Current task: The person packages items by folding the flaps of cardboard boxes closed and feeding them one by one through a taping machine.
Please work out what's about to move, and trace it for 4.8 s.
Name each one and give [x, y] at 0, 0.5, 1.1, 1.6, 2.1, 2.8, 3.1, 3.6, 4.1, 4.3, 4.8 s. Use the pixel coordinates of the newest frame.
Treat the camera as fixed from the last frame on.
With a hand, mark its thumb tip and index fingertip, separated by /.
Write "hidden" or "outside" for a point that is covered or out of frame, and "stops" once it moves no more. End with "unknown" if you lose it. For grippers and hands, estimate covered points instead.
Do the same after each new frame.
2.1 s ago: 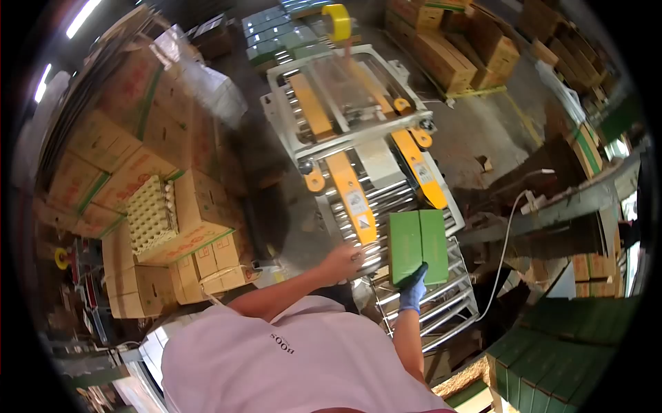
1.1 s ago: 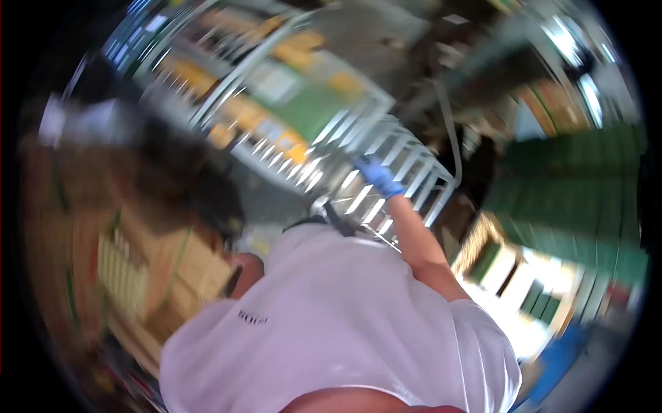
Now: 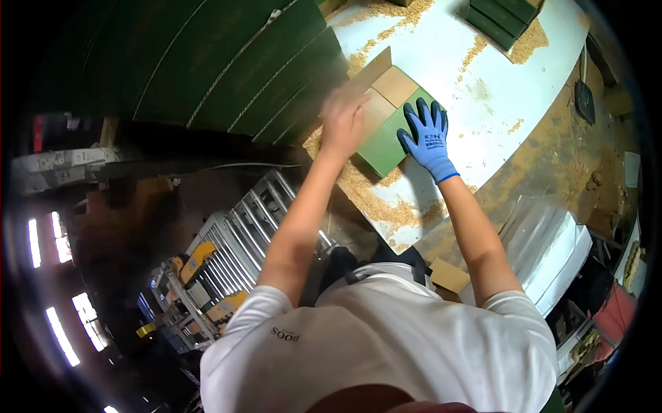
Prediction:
green cardboard box: [385, 119] [384, 117] [367, 137] [274, 251] [201, 298] [179, 314] [179, 314] hidden hidden hidden hidden
left hand: [367, 110]/[368, 92] [389, 130]/[380, 111] [369, 153]/[359, 135] [287, 261]/[286, 252] [314, 383]/[325, 380] [260, 310]/[264, 311] [165, 257]/[167, 239] unknown
right hand: [403, 133]/[410, 106] [405, 87]/[420, 74] [385, 114]/[384, 99] [306, 243]/[310, 208] [218, 269]/[222, 262] [247, 262]/[247, 256] [305, 137]/[306, 110] unknown

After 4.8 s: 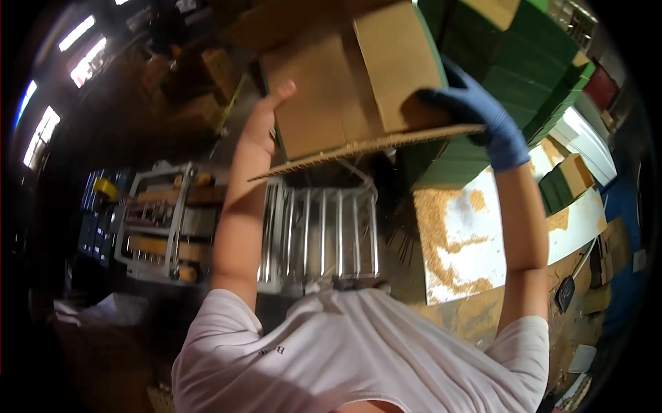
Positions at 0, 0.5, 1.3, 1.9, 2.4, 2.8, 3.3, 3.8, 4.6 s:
green cardboard box: [354, 88] [316, 237] [307, 236] [271, 235] [252, 220] [226, 223] [214, 218] hidden hidden
green cardboard box: [517, 38] [517, 38] [517, 38] [517, 38] [517, 38] [517, 38] [517, 38] [518, 40] outside
left hand: [291, 86]/[306, 88] [298, 237]/[286, 229] [312, 235]/[303, 229] [262, 273]/[259, 262] [261, 396]/[262, 399] [273, 363]/[272, 365] [272, 275]/[273, 278] [490, 6]/[477, 30] outside
right hand: [427, 95]/[416, 64] [343, 249]/[356, 233] [318, 261]/[322, 238] [283, 234]/[289, 213] [263, 215]/[267, 197] [235, 220]/[239, 203] [374, 200]/[380, 185] [578, 63]/[558, 54] [562, 8]/outside

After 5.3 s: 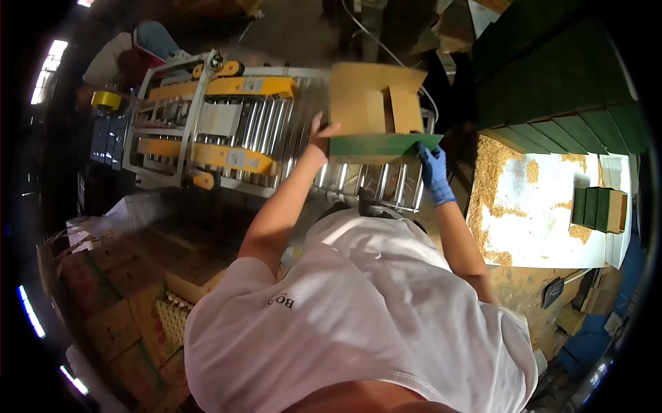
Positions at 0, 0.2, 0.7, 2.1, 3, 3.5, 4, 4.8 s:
green cardboard box: [379, 116] [373, 158] [358, 153] [260, 118] hidden hidden hidden hidden
green cardboard box: hidden hidden hidden hidden hidden [602, 74] [366, 110] [291, 130]
left hand: [337, 122]/[327, 110] [337, 159]/[331, 150] [357, 149]/[348, 126] [288, 128]/[272, 111] unknown
right hand: [417, 146]/[419, 133] [401, 168]/[416, 154] [380, 163]/[384, 155] [350, 155]/[347, 151] unknown

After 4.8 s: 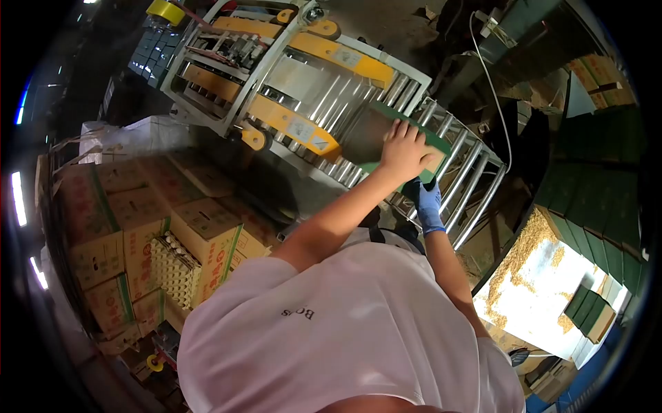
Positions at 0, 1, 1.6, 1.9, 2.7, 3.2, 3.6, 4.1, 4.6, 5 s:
green cardboard box: [398, 142] [351, 102] [363, 98] [363, 98] hidden hidden hidden hidden hidden hidden
green cardboard box: hidden hidden hidden hidden [597, 177] [413, 161] [399, 153] [381, 125] [347, 111] [323, 93]
left hand: [429, 161]/[422, 134] [381, 138]/[369, 107] [439, 153]/[439, 134] [641, 202]/[621, 187] [567, 181]/[563, 138] [380, 161]/[377, 142] [370, 160]/[355, 134] [314, 217]/[312, 206] [312, 268]/[313, 268] [325, 209]/[329, 207]
right hand: [417, 178]/[422, 174] [385, 143]/[396, 141] [541, 237]/[542, 225] unknown

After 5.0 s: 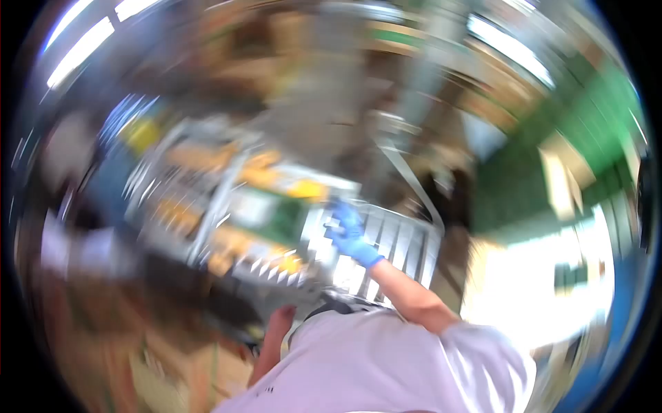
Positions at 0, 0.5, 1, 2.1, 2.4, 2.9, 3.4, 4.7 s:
green cardboard box: [564, 178] [564, 178] [557, 196] [566, 200] [565, 201] [584, 199] [412, 258] [297, 221]
left hand: [295, 311]/[298, 309] [511, 247]/[517, 229] [560, 178]/[555, 162] [569, 176]/[562, 155] [558, 185]/[553, 183] [562, 194]/[560, 173] [392, 250]/[371, 229] [397, 249]/[388, 234]
right hand: [330, 231]/[334, 205] [578, 240]/[596, 229] [577, 218]/[576, 209] [568, 212]/[589, 198] [577, 208]/[583, 199] [599, 195]/[599, 187] [435, 253]/[436, 247] [456, 266]/[458, 253]

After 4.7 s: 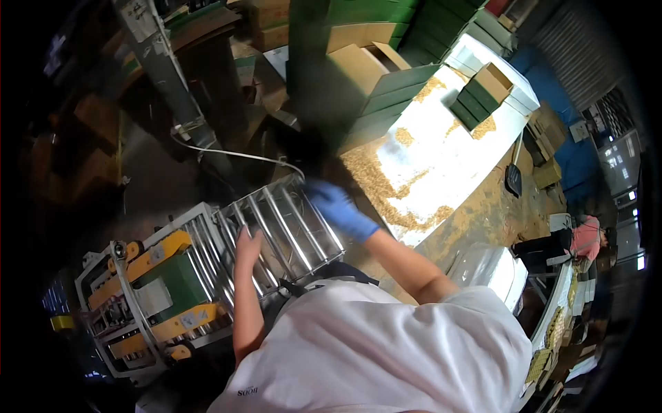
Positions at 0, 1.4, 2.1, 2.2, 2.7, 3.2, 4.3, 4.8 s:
green cardboard box: [379, 74] [379, 70] [311, 140] [279, 189] [192, 266] [168, 279] [208, 222] hidden
green cardboard box: [383, 106] [383, 106] [383, 106] [383, 106] [383, 106] [383, 106] [370, 90] [365, 89]
left hand: [260, 231]/[246, 223] [346, 63]/[346, 67] [279, 173]/[273, 170] [255, 217]/[250, 213] [222, 254]/[200, 253] [200, 272]/[182, 266] [379, 80]/[362, 68] [340, 87]/[315, 85]
right hand: [305, 207]/[301, 193] [404, 48]/[403, 55] [364, 123]/[368, 104] [319, 168]/[320, 156] [229, 244]/[234, 236] [208, 272]/[208, 271] [378, 87]/[400, 71] [388, 69]/[384, 80]

